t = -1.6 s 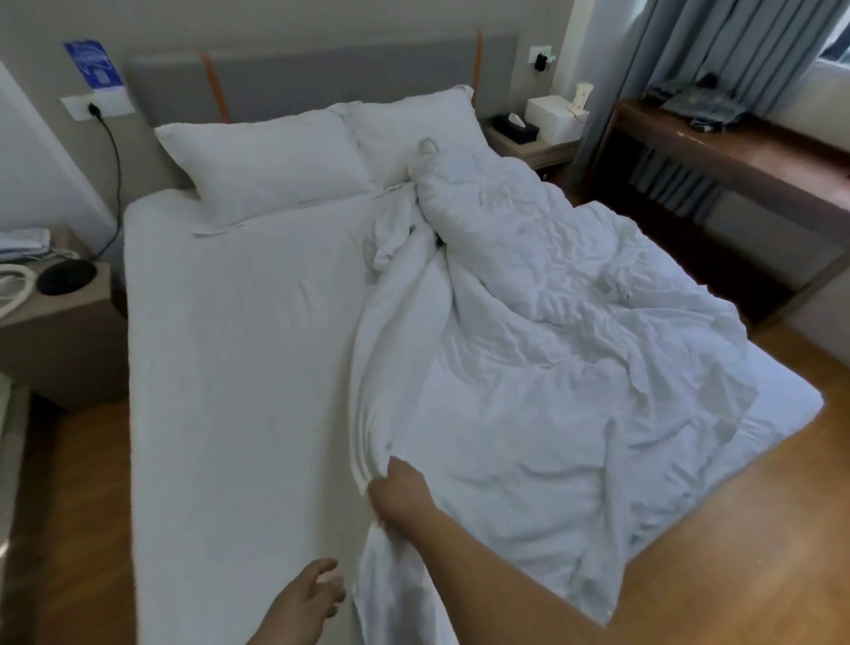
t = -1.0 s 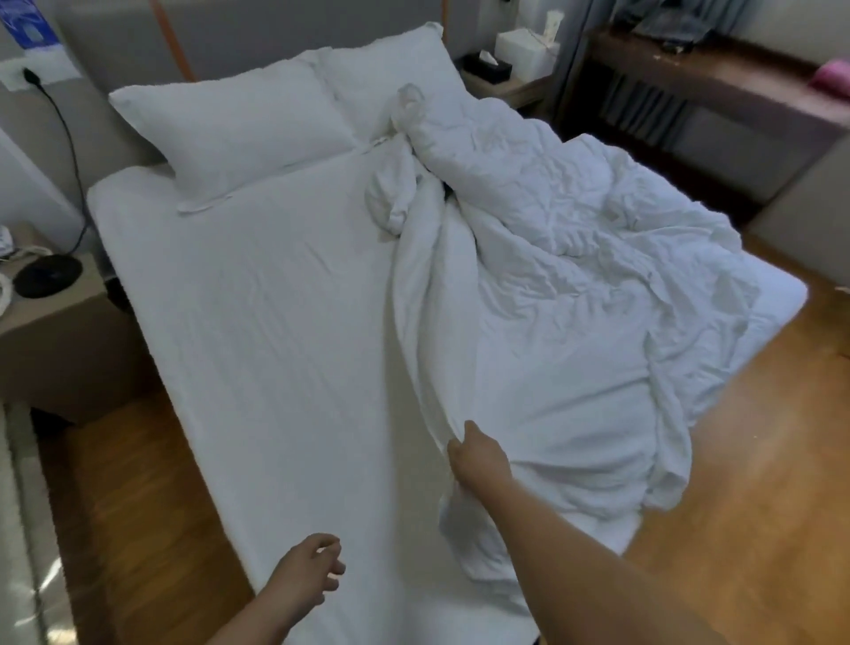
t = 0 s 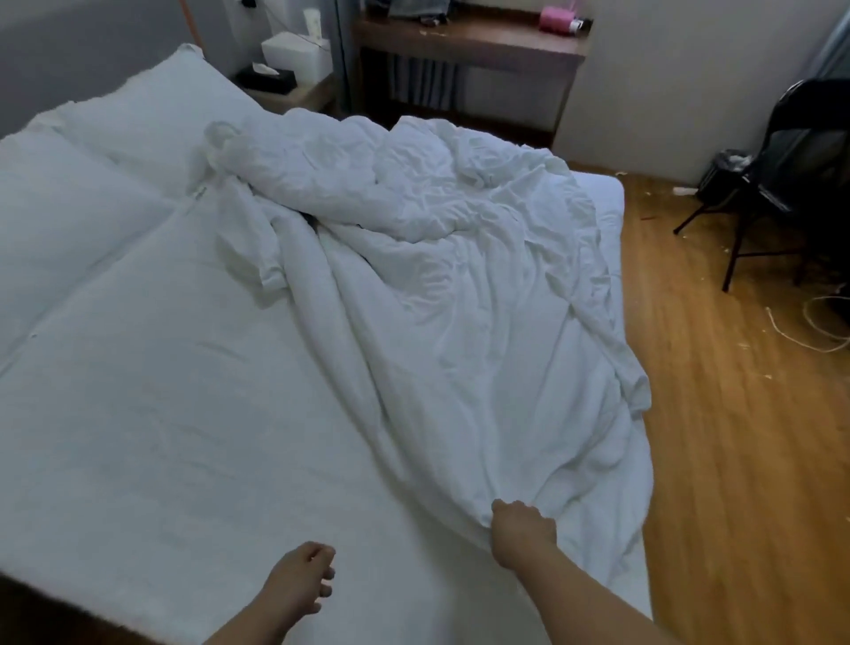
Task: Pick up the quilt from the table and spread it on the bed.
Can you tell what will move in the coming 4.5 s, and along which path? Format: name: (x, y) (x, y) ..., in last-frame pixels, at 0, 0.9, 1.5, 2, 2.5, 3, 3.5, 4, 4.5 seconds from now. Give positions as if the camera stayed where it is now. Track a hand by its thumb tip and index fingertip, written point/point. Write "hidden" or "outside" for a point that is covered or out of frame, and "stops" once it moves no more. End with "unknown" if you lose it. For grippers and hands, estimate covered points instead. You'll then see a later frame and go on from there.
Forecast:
white quilt: (458, 286) (418, 300) (376, 286) (336, 278) (262, 270) (237, 276) (241, 287) (209, 278) (189, 282)
left hand: (326, 554)/(332, 564) (235, 468)/(239, 477) (197, 425)/(202, 425) (210, 380)/(214, 386) (177, 334)/(180, 343) (159, 332)/(162, 339) (155, 339)/(167, 341) (147, 333)/(160, 343) outside
right hand: (506, 530)/(498, 515) (332, 451)/(355, 423) (329, 392)/(359, 363) (282, 398)/(285, 397) (190, 406)/(231, 416) (182, 373)/(188, 372) (107, 362)/(182, 332) (139, 395)/(139, 393) (97, 353)/(130, 330)

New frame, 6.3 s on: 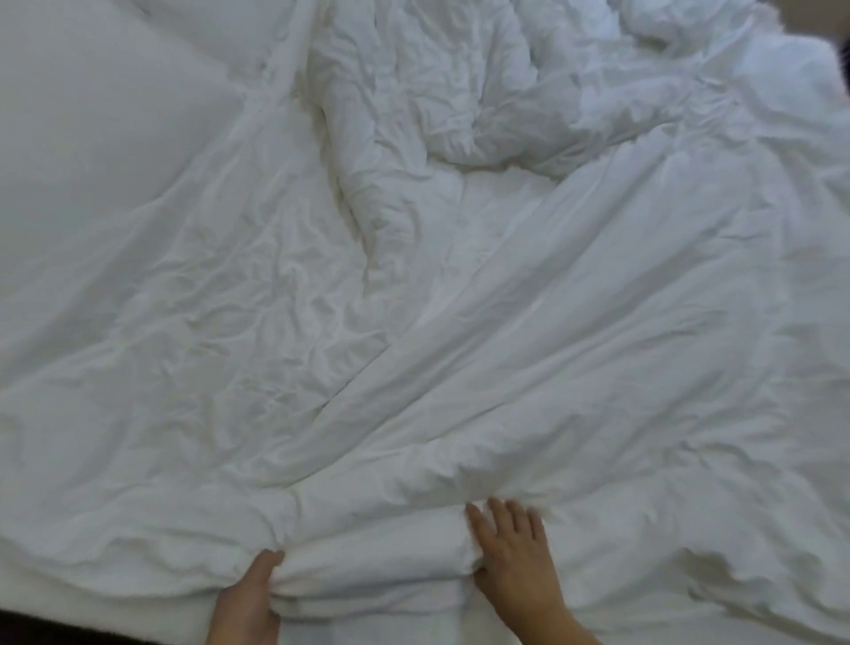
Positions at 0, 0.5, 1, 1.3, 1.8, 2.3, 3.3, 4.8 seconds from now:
white quilt: (465, 279) (501, 288) (485, 317) (516, 329) (584, 379) (631, 373) (766, 376) outside
right hand: (480, 619)/(481, 541) outside/(485, 643) outside outside/(527, 622) outside/(737, 598) (769, 632)/(748, 622) outside outside

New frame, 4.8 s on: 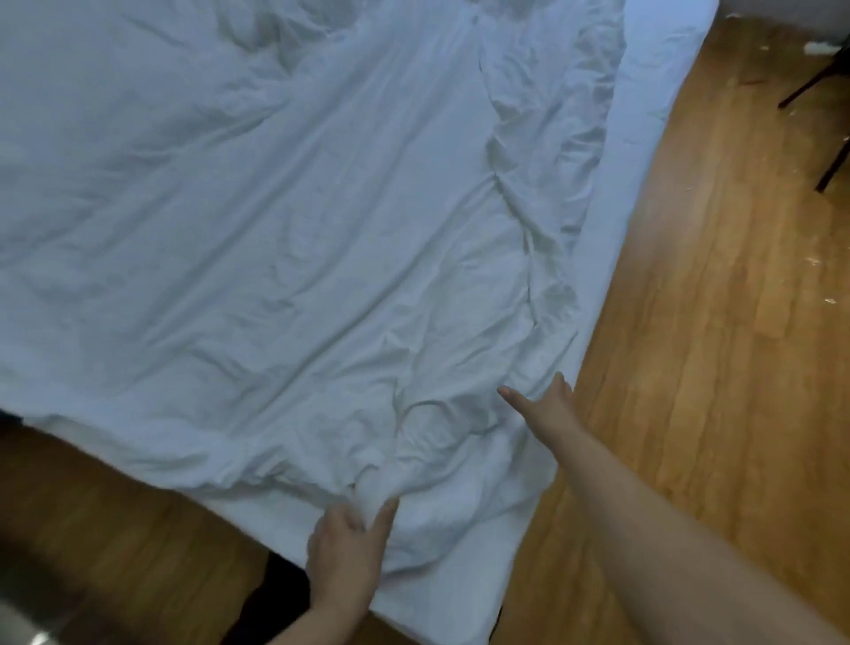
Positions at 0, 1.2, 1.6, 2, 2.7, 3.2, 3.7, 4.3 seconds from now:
white quilt: (305, 180) (236, 267) (287, 289) (316, 292) (329, 217) (329, 217) (415, 151) (435, 152)
left hand: (399, 498)/(369, 533) outside outside outside (594, 625)/(553, 619) (636, 366)/(587, 373) (607, 298)/(532, 310) (591, 300)/(584, 303)
right hand: (496, 386)/(555, 372) (433, 625)/(448, 605) (480, 482)/(501, 480) unknown

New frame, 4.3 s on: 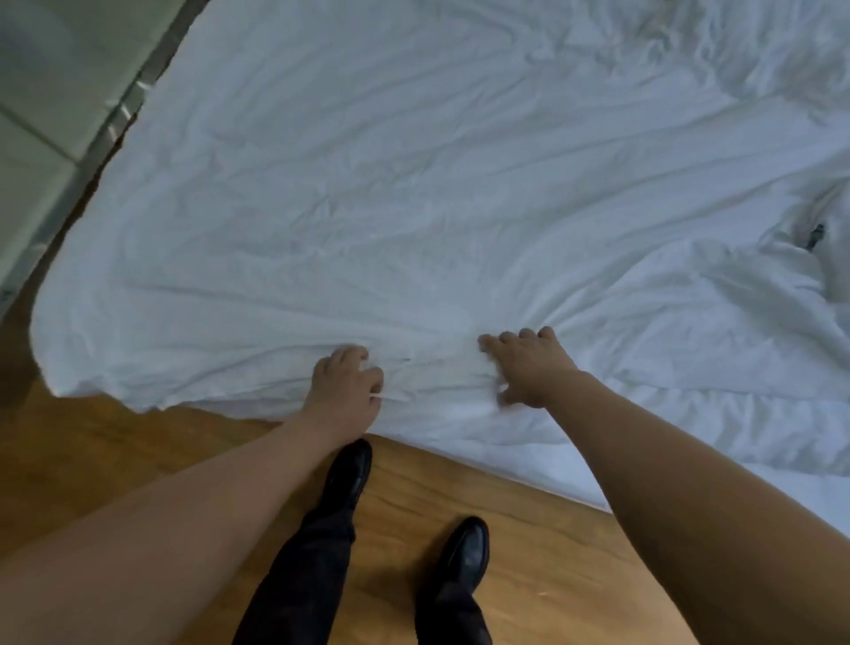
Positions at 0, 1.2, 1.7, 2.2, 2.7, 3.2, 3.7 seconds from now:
white quilt: (491, 153) (546, 199) (628, 210) (757, 218) (804, 222) outside outside
left hand: (373, 397)/(373, 391) (456, 482)/(414, 520) (667, 450)/(627, 413) (759, 426)/(743, 425) (846, 489)/(828, 494) outside outside
right hand: (498, 397)/(483, 338) (668, 417)/(663, 451) (773, 442)/(762, 449) outside outside outside outside

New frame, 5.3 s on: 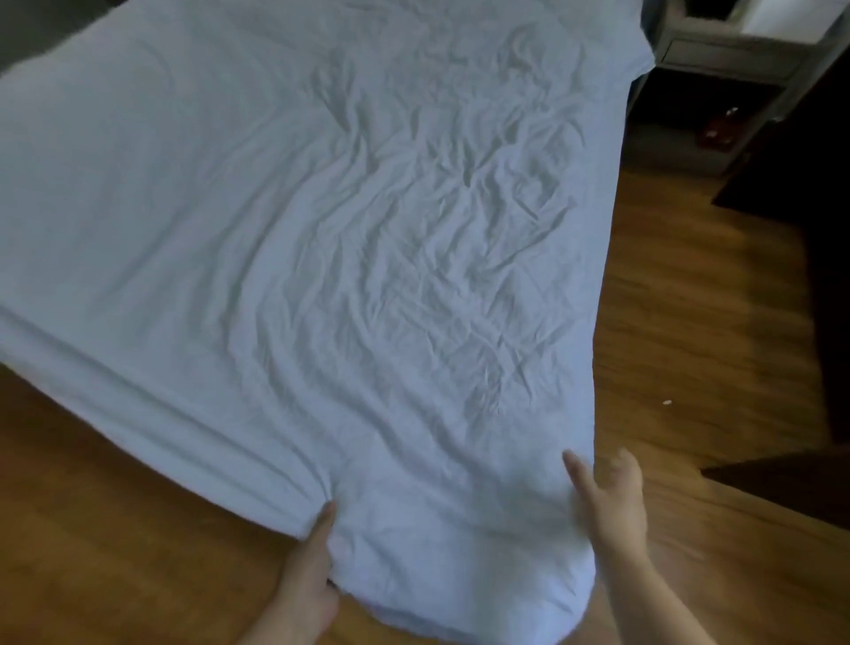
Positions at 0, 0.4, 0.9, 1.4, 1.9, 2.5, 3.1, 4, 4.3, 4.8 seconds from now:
white quilt: (345, 199) (336, 197) (315, 140) (388, 136) (419, 150) (440, 124) (456, 113) (468, 119) (452, 124) (472, 134)
left hand: (343, 498)/(358, 507) (430, 508)/(418, 508) unknown
right hand: (560, 459)/(603, 457) (553, 399)/(586, 397) (545, 315)/(558, 343) (553, 249)/(561, 275) (558, 226)/(556, 250) (591, 261)/(589, 273) (606, 205)/(585, 215) (611, 276)/(611, 288) (618, 290)/(620, 303) (631, 244)/(623, 258)

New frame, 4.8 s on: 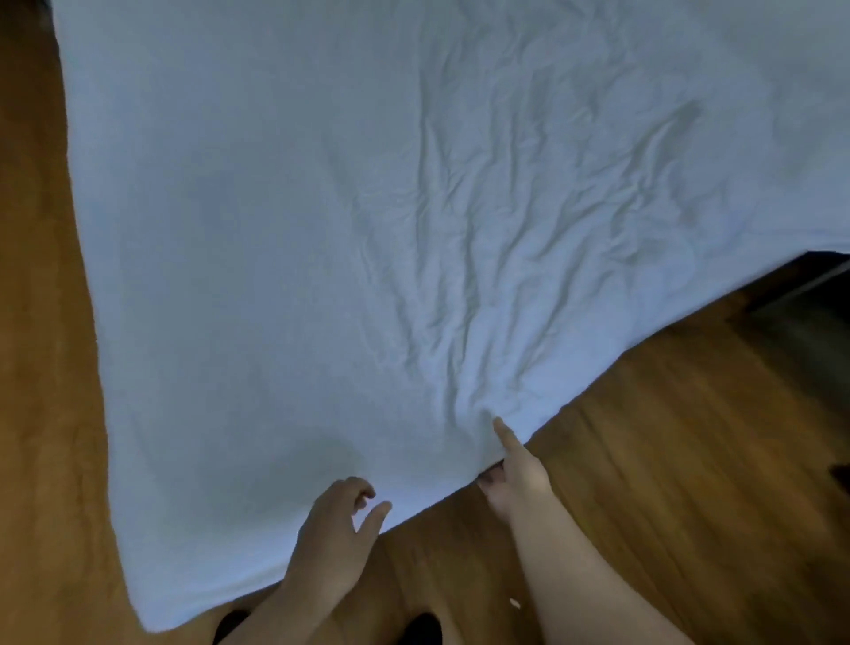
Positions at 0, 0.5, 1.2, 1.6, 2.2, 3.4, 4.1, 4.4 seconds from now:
white quilt: (398, 180) (481, 159) (450, 147) (444, 166) (449, 132) (547, 106) (580, 112) (609, 87)
left hand: (385, 500)/(376, 502) (503, 423)/(487, 374) (529, 375)/(537, 410) (511, 362)/(524, 398) (526, 353)/(543, 355) (715, 285)/(710, 277) (801, 225)/(736, 209) (757, 222)/(723, 208)
right hand: (488, 419)/(490, 426) (568, 354)/(555, 360) (601, 294)/(586, 323) (620, 276)/(599, 290) (636, 288)/(619, 311) (744, 242)/(742, 241) (824, 238)/(785, 207) (807, 201)/(789, 194)

